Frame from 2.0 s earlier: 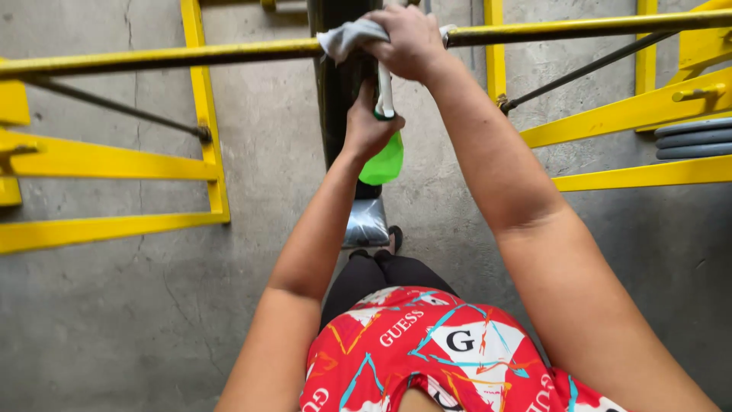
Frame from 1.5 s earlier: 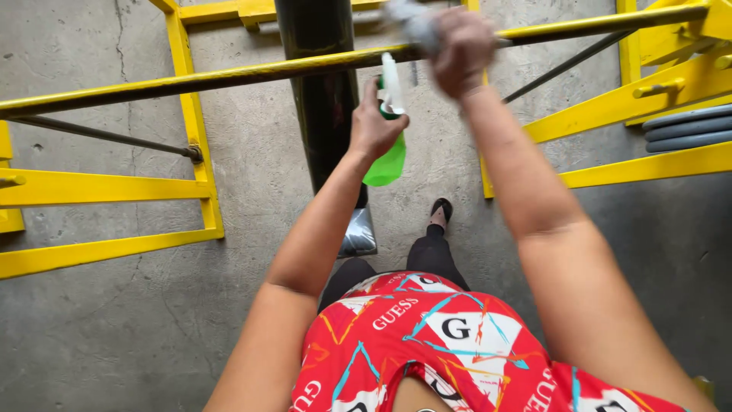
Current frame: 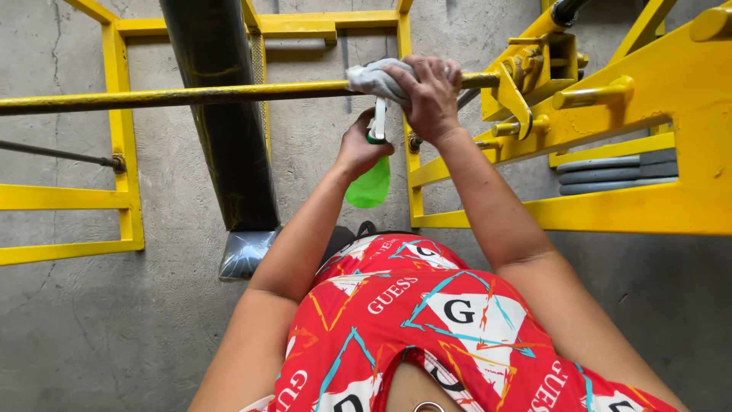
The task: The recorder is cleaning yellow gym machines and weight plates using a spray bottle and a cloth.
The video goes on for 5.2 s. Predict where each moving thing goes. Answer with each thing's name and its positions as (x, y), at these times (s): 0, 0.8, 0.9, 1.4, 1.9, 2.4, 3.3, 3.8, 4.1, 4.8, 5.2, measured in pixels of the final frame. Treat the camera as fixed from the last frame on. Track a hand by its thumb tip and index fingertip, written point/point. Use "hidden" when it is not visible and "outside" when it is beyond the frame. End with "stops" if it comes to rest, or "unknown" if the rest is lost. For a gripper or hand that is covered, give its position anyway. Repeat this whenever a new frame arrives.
green spray bottle with white trigger: (372, 162) (388, 141) (392, 135) (396, 129) (414, 139) (418, 142) (451, 176) (448, 164) (429, 142) (433, 131) (479, 104)
gray cleaning cloth: (383, 78) (471, 68) (482, 64) (510, 74) (484, 178) (497, 154) (497, 165) (516, 167) (508, 135) (505, 157) (574, 122)
left hand: (391, 149)/(378, 109) (412, 138)/(422, 89) (415, 138)/(430, 88) (419, 135)/(444, 89) (437, 148)/(469, 102) (443, 147)/(468, 97) (473, 176)/(483, 157) (468, 171)/(472, 157) (447, 151)/(472, 130) (446, 146)/(480, 110) (489, 123)/(546, 88)
right hand: (400, 89)/(392, 65) (471, 72)/(467, 52) (482, 88)/(486, 61) (500, 98)/(501, 86) (491, 178)/(506, 168) (528, 142)/(522, 125) (510, 160)/(511, 150) (529, 171)/(542, 154) (490, 144)/(521, 139) (488, 168)/(512, 162) (547, 115)/(576, 109)

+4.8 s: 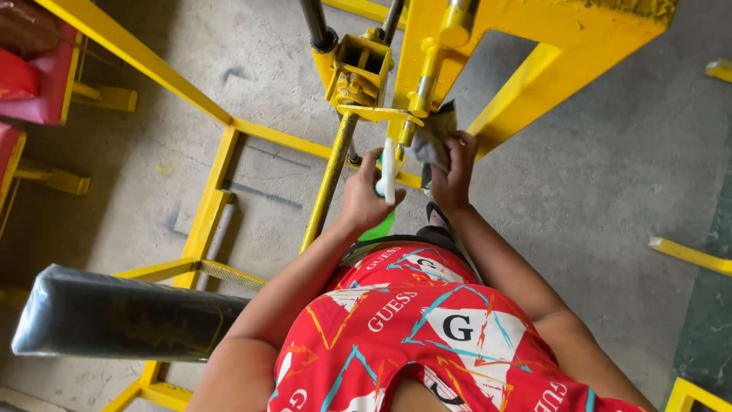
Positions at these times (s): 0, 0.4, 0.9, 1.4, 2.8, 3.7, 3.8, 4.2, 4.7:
green spray bottle with white trigger: (383, 200) (386, 165) (384, 157) (367, 135) (485, 149) (542, 175) (554, 176) (584, 168) (593, 169)
gray cleaning cloth: (435, 140) (452, 102) (478, 73) (474, 87) (537, 11) (613, 47) (570, 97) outside outside
left hand: (403, 195)/(382, 148) (410, 166)/(400, 99) (411, 157)/(413, 111) (396, 137)/(399, 70) (529, 153)/(540, 75) (566, 171)/(543, 109) (574, 171)/(563, 112) (614, 159)/(584, 98) (629, 165)/(606, 93)
right hand: (438, 158)/(444, 137) (430, 118)/(442, 98) (443, 92)/(451, 77) (447, 96)/(477, 87) (576, 19)/(575, 10) (581, 119)/(630, 58) (561, 132)/(577, 82) outside outside

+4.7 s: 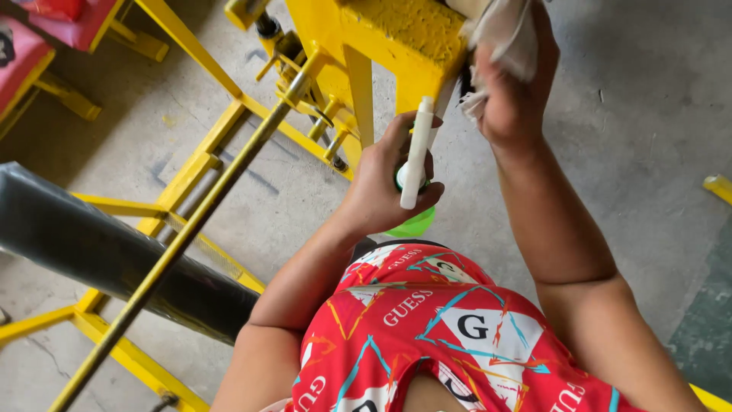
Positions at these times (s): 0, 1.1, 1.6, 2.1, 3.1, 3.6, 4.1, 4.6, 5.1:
green spray bottle with white trigger: (412, 185) (208, 112) (212, 69) (188, 16) outside (109, 2) (303, 104) (384, 125) (405, 145)
gray cleaning cloth: (501, 46) (203, 4) outside outside outside (330, 13) outside (391, 2) (411, 20)
left hand: (441, 191)/(435, 121) (238, 112)/(230, 75) outside (226, 15)/outside outside (159, 33)/outside (346, 115)/(328, 2) (417, 115)/(371, 52) (433, 121)/(393, 64)
right hand: (506, 30)/outside (185, 18)/outside (284, 1)/outside outside (550, 23)/outside (363, 23)/outside outside (410, 25)/outside (464, 8)/outside

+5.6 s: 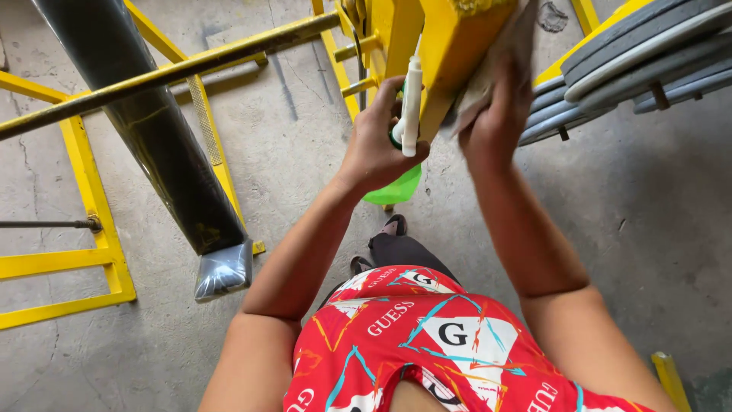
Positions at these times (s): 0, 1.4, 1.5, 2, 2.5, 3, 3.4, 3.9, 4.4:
green spray bottle with white trigger: (400, 149) (409, 171) (409, 173) (415, 186) (408, 178) (389, 183) (409, 185) (451, 176) (475, 78)
gray cleaning cloth: (494, 74) (397, 75) (387, 82) (457, 104) (439, 147) (424, 154) (484, 91) (444, 128) outside
left hand: (426, 143)/(413, 81) (422, 161)/(398, 132) (419, 162)/(394, 134) (427, 174)/(401, 148) (424, 169)/(396, 139) (404, 179)/(383, 142) (422, 185)/(414, 141) (465, 178)/(454, 140) (486, 71)/(461, 43)
right hand: (498, 71)/(497, 47) (452, 39)/(448, 59) (444, 50)/(433, 63) (456, 73)/(439, 87) (446, 126)/(429, 124) (415, 167)/(407, 157) (471, 99)/(496, 70) (442, 128)/(437, 130) outside

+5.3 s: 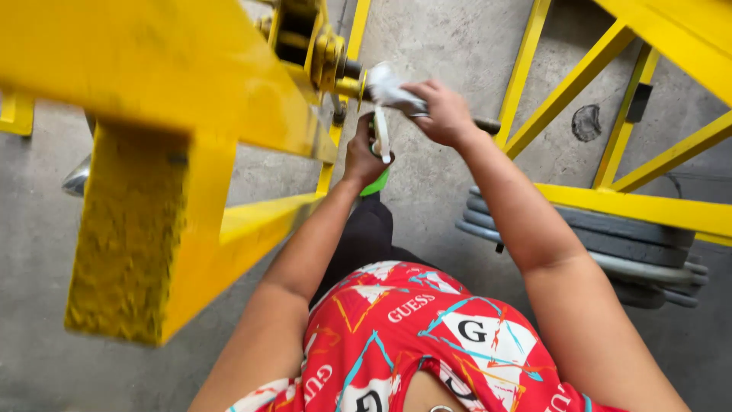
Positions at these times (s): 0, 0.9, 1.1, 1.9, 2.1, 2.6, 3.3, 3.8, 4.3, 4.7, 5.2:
green spray bottle with white trigger: (377, 154) (378, 149) (377, 152) (352, 154) (356, 154) (398, 166) (447, 183) (548, 253) (580, 279) (564, 300) (549, 320)
gray cleaning cloth: (395, 92) (385, 83) (388, 88) (348, 95) (369, 70) (422, 94) (507, 130) (648, 251) (688, 264) (601, 294) (578, 287)
left hand: (390, 153)/(373, 117) (388, 145)/(365, 112) (385, 141)/(356, 118) (364, 148)/(327, 123) (366, 150)/(336, 120) (412, 164)/(394, 122) (459, 184)/(460, 142) (556, 257)/(572, 222) (587, 295)/(603, 260) (575, 311)/(589, 281) (556, 329)/(574, 298)
right hand: (405, 116)/(404, 91) (389, 107)/(381, 96) (412, 115)/(387, 94) (354, 108)/(335, 95) (371, 92)/(365, 67) (427, 124)/(417, 98) (495, 138)/(497, 129) (634, 267)/(648, 252) (667, 279)/(681, 267) (598, 312)/(599, 296) (596, 284)/(586, 270)

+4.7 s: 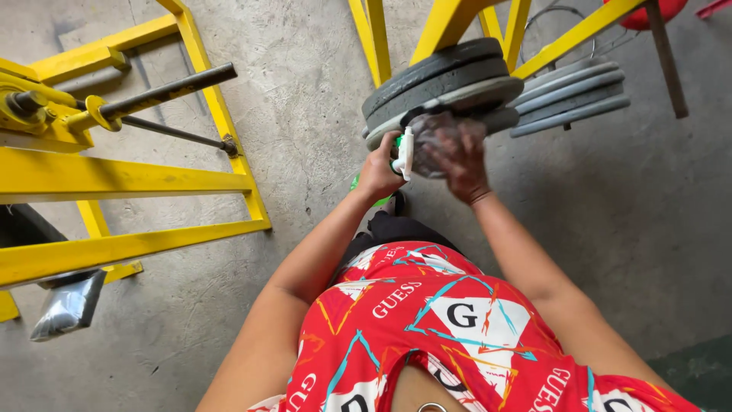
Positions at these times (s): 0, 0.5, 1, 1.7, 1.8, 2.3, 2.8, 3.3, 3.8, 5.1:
green spray bottle with white trigger: (395, 164) (406, 192) (408, 190) (413, 206) (416, 207) (443, 192) (467, 201) (476, 182) (466, 188) (458, 168)
gray cleaning cloth: (435, 137) (458, 148) (435, 153) (415, 165) (417, 168) (459, 157) (504, 133) (530, 109) (496, 97) (493, 70)
left hand: (411, 167)/(401, 132) (419, 195)/(411, 157) (419, 191)/(406, 158) (421, 204)/(406, 177) (422, 203)/(407, 179) (449, 194)/(437, 167) (475, 203)/(461, 175) (484, 178)/(463, 153) (472, 185)/(455, 154) (471, 163)/(459, 124)
right hand: (448, 156)/(431, 141) (466, 134)/(455, 128) (447, 132)/(427, 126) (438, 145)/(423, 145) (436, 150)/(423, 149) (459, 147)/(444, 144) (520, 119)/(495, 110) (522, 105)/(512, 98) (499, 125)/(500, 106) (484, 103)/(505, 75)

